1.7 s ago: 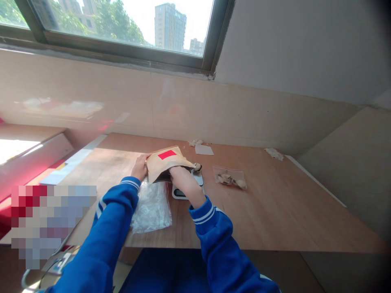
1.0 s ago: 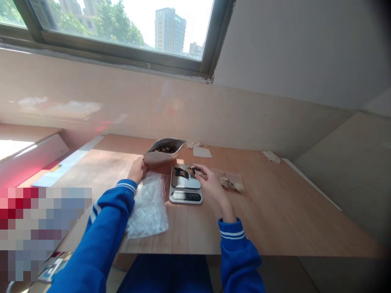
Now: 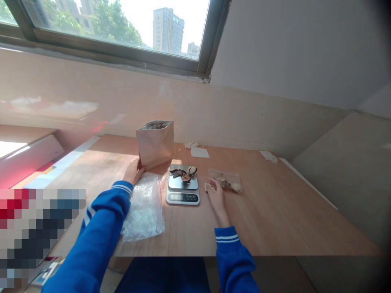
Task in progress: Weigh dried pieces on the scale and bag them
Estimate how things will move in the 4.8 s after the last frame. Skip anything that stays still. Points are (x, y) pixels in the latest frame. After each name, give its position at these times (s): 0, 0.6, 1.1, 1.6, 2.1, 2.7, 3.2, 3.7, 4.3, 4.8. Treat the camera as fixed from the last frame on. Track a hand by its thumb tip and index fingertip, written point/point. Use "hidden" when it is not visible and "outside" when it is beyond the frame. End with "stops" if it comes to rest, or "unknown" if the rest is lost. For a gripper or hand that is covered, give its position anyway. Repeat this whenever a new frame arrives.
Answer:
pale dried slice: (207, 186) (207, 188) (197, 181) (193, 182) (193, 182) (193, 182) (193, 180) (192, 180) (203, 187) (204, 188)
left hand: (147, 166)/(145, 161) (147, 167)/(145, 162) (148, 167)/(145, 162) (148, 166)/(145, 162) (148, 167)/(145, 163) (147, 167)/(143, 164) (144, 166)/(140, 163) (140, 165)/(137, 160) stops
right hand: (208, 183)/(208, 178) (210, 187)/(209, 181) (201, 183)/(202, 183) (214, 186)/(213, 177) (210, 193)/(211, 182) (213, 187)/(212, 179) (199, 186)/(193, 177) (196, 187)/(192, 181) (208, 186)/(204, 182) (206, 188)/(201, 187)

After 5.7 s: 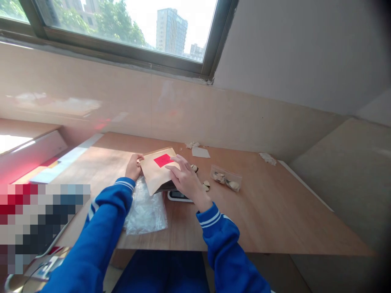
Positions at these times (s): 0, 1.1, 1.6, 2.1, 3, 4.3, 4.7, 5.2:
brown paper pouch with red label: (160, 168) (161, 165) (161, 165) (160, 160) hidden (155, 143) stops
right hand: (173, 173)/(165, 167) (160, 176)/(156, 166) unknown

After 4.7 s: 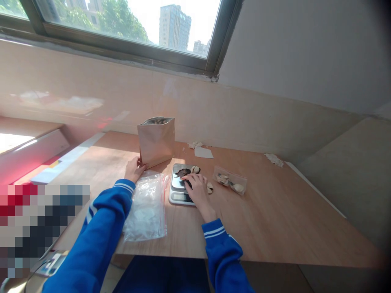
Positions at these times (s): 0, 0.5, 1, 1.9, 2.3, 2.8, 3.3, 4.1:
orange-brown dried slice: (183, 178) (180, 179) (181, 179) (181, 179) (181, 179) (181, 179) (198, 176) (211, 189)
right hand: (186, 182)/(182, 179) (185, 178)/(185, 172) (197, 177)/(191, 175) (197, 171)/(194, 165) (191, 171)/(187, 167) (183, 177)/(184, 177) (197, 178)/(197, 174) (212, 189)/(207, 183)

